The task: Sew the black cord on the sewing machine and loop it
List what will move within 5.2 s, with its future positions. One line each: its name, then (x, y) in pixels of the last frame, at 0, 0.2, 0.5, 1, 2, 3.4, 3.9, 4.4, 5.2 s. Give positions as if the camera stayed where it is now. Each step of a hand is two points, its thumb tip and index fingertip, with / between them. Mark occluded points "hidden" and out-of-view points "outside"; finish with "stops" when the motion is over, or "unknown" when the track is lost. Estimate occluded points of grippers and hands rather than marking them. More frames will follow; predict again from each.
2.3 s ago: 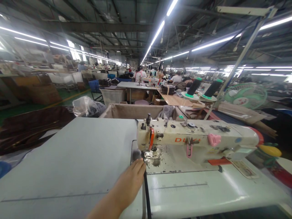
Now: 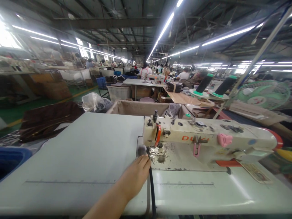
black cord: (152, 186) (152, 186) (153, 189) (157, 194) (154, 198) (162, 191) (160, 185) (158, 183) (157, 185)
left hand: (146, 168)/(152, 163) (146, 169)/(152, 162) (146, 170)/(152, 164) (153, 174)/(156, 174) (153, 178)/(158, 184) (155, 181)/(155, 184) (155, 181)/(155, 183) (153, 185)/(155, 183) (152, 180)/(154, 183)

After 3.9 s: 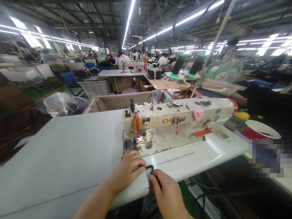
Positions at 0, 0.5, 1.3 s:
right hand: (151, 174)/(150, 179) (150, 173)/(146, 173) (147, 179)/(147, 180)

